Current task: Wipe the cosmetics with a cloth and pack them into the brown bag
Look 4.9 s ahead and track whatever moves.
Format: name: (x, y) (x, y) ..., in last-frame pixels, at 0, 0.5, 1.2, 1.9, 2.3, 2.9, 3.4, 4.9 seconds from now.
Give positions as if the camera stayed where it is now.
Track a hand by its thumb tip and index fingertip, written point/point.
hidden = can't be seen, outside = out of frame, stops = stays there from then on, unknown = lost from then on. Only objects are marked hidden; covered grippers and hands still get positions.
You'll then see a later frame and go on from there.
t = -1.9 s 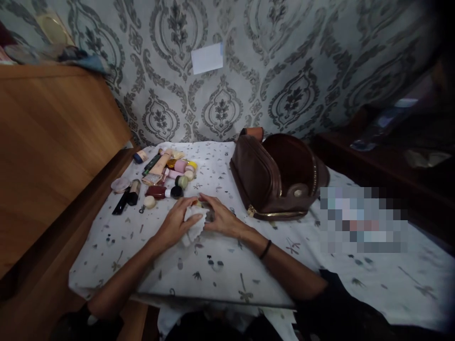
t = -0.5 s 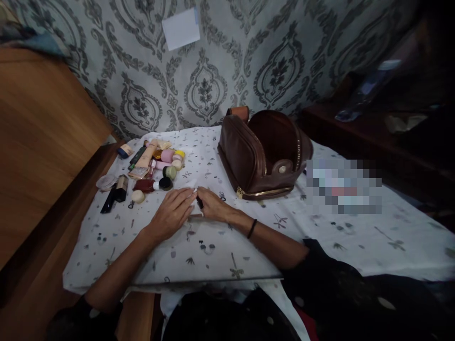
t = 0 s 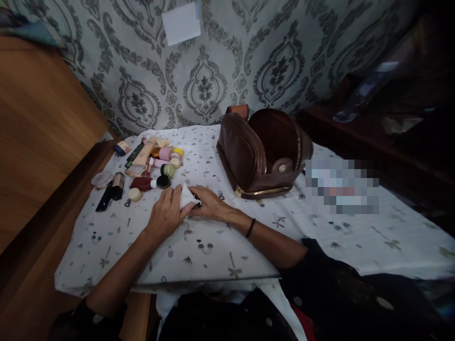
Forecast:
white wiping cloth: (187, 197) (169, 195) (167, 200) (176, 198) (188, 193) (167, 198) (170, 202) (185, 187)
frosted jar with gold lid: (195, 201) (184, 201) (185, 203) (184, 205) (193, 202) (186, 193) (186, 194) (192, 188)
left hand: (191, 202)/(182, 185) (171, 191)/(173, 188) (180, 203)/(174, 193) (182, 204)/(183, 197) (189, 210)/(186, 215) (178, 199)/(174, 195) (185, 201)/(176, 197) (189, 211)/(195, 192)
right hand: (185, 212)/(183, 196) (183, 217)/(179, 193) (184, 216)/(181, 193) (183, 215)/(183, 201) (182, 212)/(184, 202) (184, 209)/(183, 189) (183, 210)/(183, 186) (190, 184)/(193, 187)

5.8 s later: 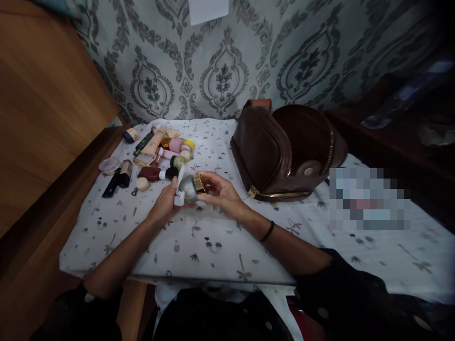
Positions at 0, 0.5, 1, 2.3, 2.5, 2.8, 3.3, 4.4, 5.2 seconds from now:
white wiping cloth: (180, 191) (192, 202) (174, 180) (176, 192) (169, 193) (173, 195) (197, 199) (194, 205) (195, 210)
frosted jar with gold lid: (193, 186) (198, 184) (199, 184) (189, 193) (187, 194) (190, 194) (205, 192) (343, 92) hidden
left hand: (177, 174)/(191, 183) (190, 182)/(193, 194) (166, 173)/(172, 168) (184, 181)/(187, 188) (182, 182)/(187, 185) (186, 186)/(183, 185) (195, 191)/(197, 183) (206, 183)/(198, 181) (203, 189)/(198, 189)
right hand: (196, 198)/(195, 175) (195, 195)/(198, 169) (207, 175)/(203, 182) (194, 204)/(192, 176) (194, 205)/(191, 186) (197, 200)/(196, 188) (192, 209)/(191, 186) (342, 94)/(348, 75) unknown

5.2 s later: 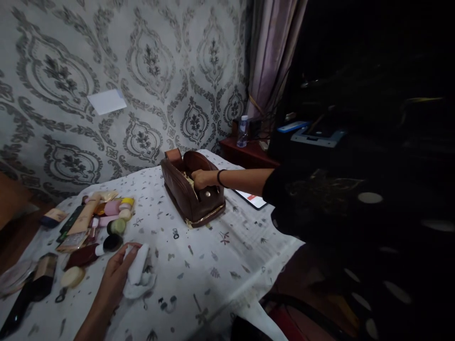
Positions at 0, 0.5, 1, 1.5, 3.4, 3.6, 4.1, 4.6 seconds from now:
white wiping cloth: (139, 273) (140, 276) (144, 280) (125, 275) outside (62, 263) (132, 276) (109, 288)
round pink powder jar: (16, 278) (16, 278) (16, 278) (16, 278) (6, 262) (74, 252) (140, 254) (136, 255)
left hand: (139, 247)/(141, 246) (136, 250)/(137, 244) (144, 293)/(148, 262) (118, 274)/(129, 255) (23, 258)/outside (81, 256)/(60, 269) (138, 282)/(131, 265) (112, 284)/(116, 270)

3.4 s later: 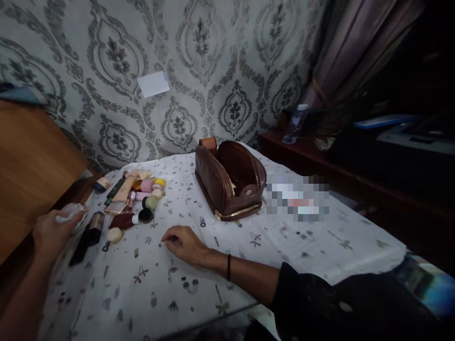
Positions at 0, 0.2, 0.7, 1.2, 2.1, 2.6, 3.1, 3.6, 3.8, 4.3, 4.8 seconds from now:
white wiping cloth: (68, 216) (110, 223) (162, 250) (143, 254) (152, 231) (158, 252) (166, 251) (147, 246) (146, 243) (147, 227) (150, 231)
round pink powder jar: (74, 211) (119, 216) (169, 233) (167, 232) (167, 235) (168, 235) (169, 234) (166, 234) stops
left hand: (84, 211)/(69, 220) (124, 221)/(108, 227) (166, 256)/(161, 240) (146, 252)/(149, 240) (157, 226)/(160, 227) (158, 253)/(163, 249) (160, 260)/(173, 254) (145, 256)/(156, 250) (144, 249)/(154, 241) (149, 232)/(158, 225) (169, 240)/(164, 220)
right hand: (167, 244)/(160, 244) (163, 234)/(158, 231) (168, 226)/(168, 221) (165, 253)/(165, 218) (166, 252)/(169, 206) (165, 252)/(165, 213) (168, 255)/(160, 224) (168, 251)/(162, 223) (169, 249)/(162, 217) (167, 250)/(160, 213) (164, 251)/(161, 213)

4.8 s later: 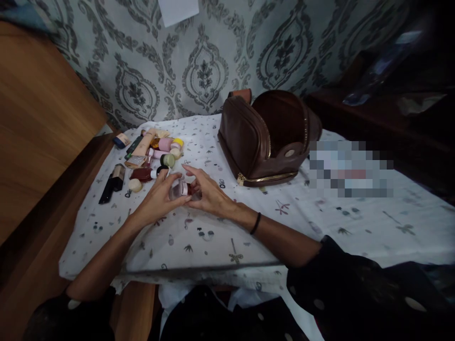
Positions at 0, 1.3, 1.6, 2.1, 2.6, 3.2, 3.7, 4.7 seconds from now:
white wiping cloth: (169, 184) (164, 183) (169, 179) (166, 183) (173, 181) (180, 188) (171, 182) (168, 178)
round pink powder jar: (182, 189) (186, 188) (182, 187) (186, 188) (185, 186) (196, 181) (192, 176) (183, 192)
left hand: (188, 195)/(183, 176) (177, 187)/(176, 181) (186, 197)/(181, 174) (179, 190)/(178, 180) (188, 203)/(183, 176) (185, 196)/(188, 185) (180, 191)/(179, 174) (187, 198)/(174, 172)
right hand: (183, 204)/(181, 167) (180, 201)/(180, 177) (181, 197)/(182, 174) (183, 206)/(181, 177) (180, 199)/(184, 178) (184, 190)/(194, 178) (193, 179)/(190, 173) (186, 187)/(180, 179)

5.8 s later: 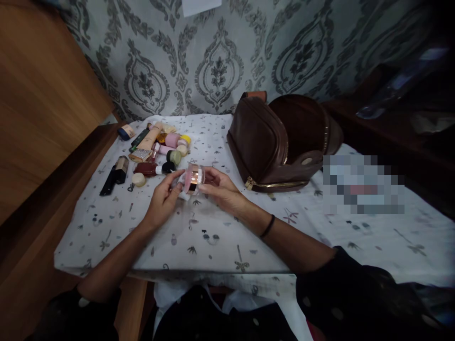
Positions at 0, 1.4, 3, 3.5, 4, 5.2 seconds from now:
white wiping cloth: (183, 189) (188, 192) hidden hidden (201, 204) (112, 158)
round pink powder jar: (194, 178) (212, 175) hidden hidden hidden hidden
right hand: (197, 187)/(196, 170) (203, 194)/(210, 163) (272, 117)/(274, 113) (261, 123)/(265, 119) (282, 105)/(274, 104) (192, 192)/(184, 189)

